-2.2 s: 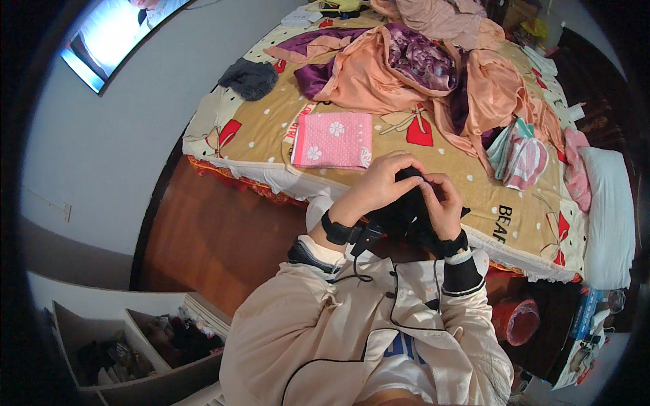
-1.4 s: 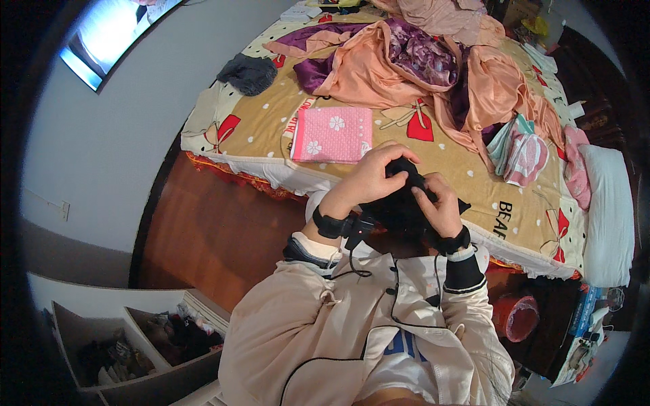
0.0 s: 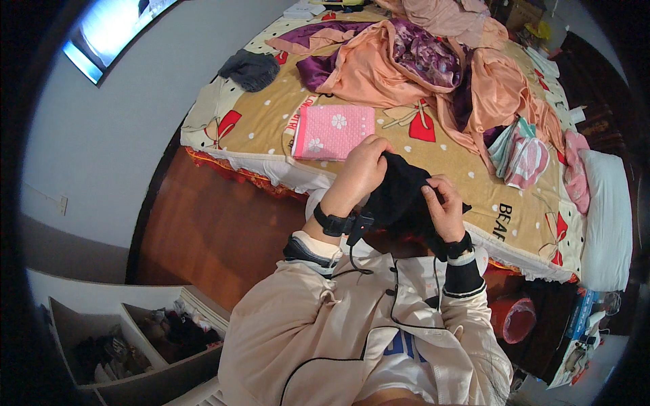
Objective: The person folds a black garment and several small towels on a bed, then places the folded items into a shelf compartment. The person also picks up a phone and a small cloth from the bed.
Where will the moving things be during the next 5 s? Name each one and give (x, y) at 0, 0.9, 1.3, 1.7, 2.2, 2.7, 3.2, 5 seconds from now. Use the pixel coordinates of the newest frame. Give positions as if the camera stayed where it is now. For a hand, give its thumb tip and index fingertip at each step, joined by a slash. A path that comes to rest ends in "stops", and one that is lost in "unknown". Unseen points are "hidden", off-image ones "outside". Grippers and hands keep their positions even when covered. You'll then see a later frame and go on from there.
black garment: (400, 193) (406, 213) (404, 214) (395, 196) (391, 192) (404, 219) (404, 223) (388, 195)
left hand: (383, 158)/(387, 150) (403, 185)/(419, 173) (413, 188)/(410, 178) (404, 159)/(399, 151) (379, 153)/(374, 150) (410, 189)/(421, 182) (414, 198)/(413, 191) (394, 157)/(387, 151)
right hand: (426, 189)/(427, 186) (423, 195)/(422, 189) (417, 198)/(422, 196) (411, 204)/(424, 201) (417, 192)/(419, 192) (421, 194)/(419, 194) (421, 199)/(424, 200) (411, 206)/(412, 206)

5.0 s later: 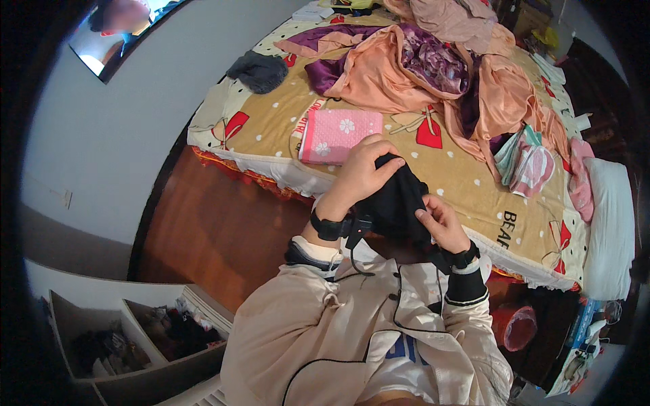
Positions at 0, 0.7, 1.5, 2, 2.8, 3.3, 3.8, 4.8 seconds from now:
black garment: (394, 201) (394, 197) (380, 194) (384, 190) (422, 188) (428, 166) (489, 100) (436, 169)
left hand: (401, 164)/(395, 157) (383, 147)/(377, 142) (366, 144)/(367, 142) (374, 139)/(371, 137) (406, 158)/(404, 149) (349, 143)/(347, 130) (328, 64)/(325, 58) (366, 138)/(367, 135)
right hand: (417, 212)/(418, 212) (430, 226)/(430, 221) (398, 210)/(399, 203) (406, 204)/(406, 203) (467, 172)/(459, 169) (565, 172)/(554, 156) (614, 173)/(614, 159) (468, 184)/(471, 179)

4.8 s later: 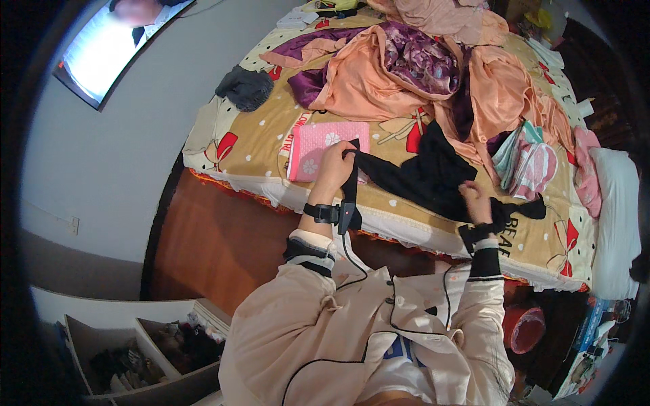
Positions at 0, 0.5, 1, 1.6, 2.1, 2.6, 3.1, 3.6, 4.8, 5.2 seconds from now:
black garment: (429, 178) (423, 174) (415, 179) (406, 188) (405, 201) (410, 198) (399, 206) (405, 203) (391, 186) (381, 190)
left hand: (351, 153)/(351, 150) (340, 131)/(339, 128) (333, 140)/(322, 137) (390, 230)/(395, 210) (382, 200)/(379, 190) (383, 189)/(379, 172) (365, 190)/(362, 183) (392, 176)/(380, 171) (366, 144)/(362, 135) (354, 133)/(359, 126)
right hand: (465, 189)/(469, 184) (433, 195)/(441, 187) (436, 194)/(437, 190) (420, 224)/(422, 229) (425, 201)/(428, 201) (446, 185)/(442, 188) (452, 197)/(448, 202) (428, 171)/(430, 177) (468, 175)/(461, 173) (412, 201)/(413, 203)

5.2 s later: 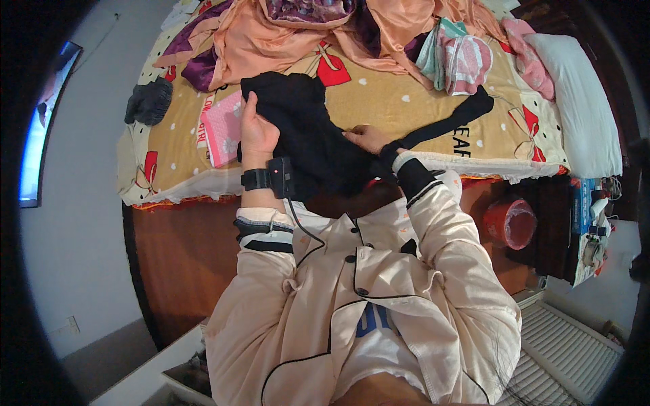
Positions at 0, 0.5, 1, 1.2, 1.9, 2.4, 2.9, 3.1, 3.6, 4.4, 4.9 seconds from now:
black garment: (307, 137) (325, 133) (331, 138) (329, 142) (354, 139) (337, 119) (330, 137) (315, 144) (322, 142) (334, 134) (333, 145)
left hand: (252, 93)/(257, 83) (243, 106)/(249, 99) (239, 108)/(246, 95) (242, 100)/(248, 92) (302, 99)/(317, 91) (215, 109)/(225, 88) (241, 97)/(261, 75) (247, 98)/(270, 79) (262, 104)/(292, 89) (267, 107)/(266, 92) (289, 110)/(285, 107)
right hand: (345, 135)/(349, 137) (399, 90)/(394, 93) (394, 95)/(388, 96) (378, 112)/(369, 115) (398, 85)/(377, 65) (432, 88)/(427, 82) (376, 116)/(366, 118) (347, 121)/(326, 132) (360, 97)/(340, 96) (408, 72)/(399, 65) (399, 83)/(399, 89)

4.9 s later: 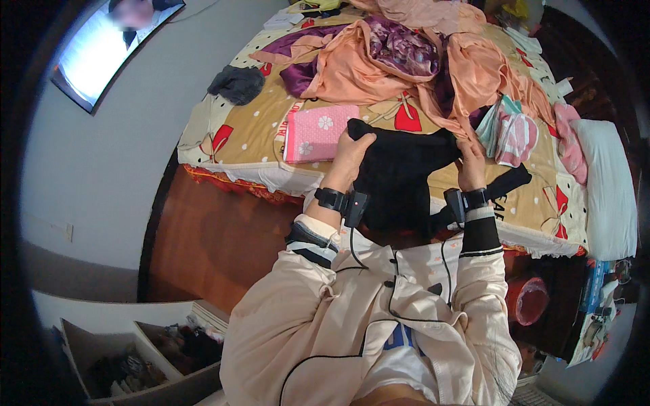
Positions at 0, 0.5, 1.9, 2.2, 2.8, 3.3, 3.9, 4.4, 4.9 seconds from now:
black garment: (398, 175) (395, 183) (410, 170) (409, 175) (409, 169) (418, 171) (411, 173) (410, 167) (406, 180)
left hand: (374, 134)/(371, 131) (369, 126)/(363, 129) (323, 131)/(325, 121) (307, 130)/(305, 121) (348, 115)/(365, 123) (356, 125)/(365, 123) (366, 128)/(367, 129) (363, 136)/(363, 134) (371, 162)/(362, 160)
right hand: (461, 140)/(460, 145) (435, 156)/(440, 156) (514, 156)/(509, 150) (519, 167)/(516, 160) (511, 151)/(507, 151) (523, 147)/(519, 146) (488, 143)/(484, 143) (476, 141)/(478, 141) (443, 173)/(443, 175)

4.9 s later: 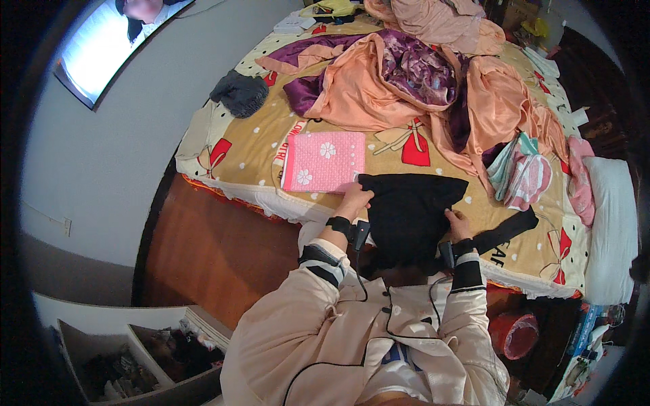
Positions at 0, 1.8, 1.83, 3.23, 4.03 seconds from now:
black garment: (408, 213) (426, 218) (427, 216) (401, 212) (402, 214)
left hand: (373, 193)/(365, 189) (375, 165)/(384, 170) (380, 170)/(389, 176) (344, 144)/(358, 140) (359, 139)/(363, 143)
right hand: (447, 208)/(447, 210) (486, 172)/(476, 168) (484, 167)/(473, 163) (450, 188)/(436, 189) (433, 210)/(414, 209)

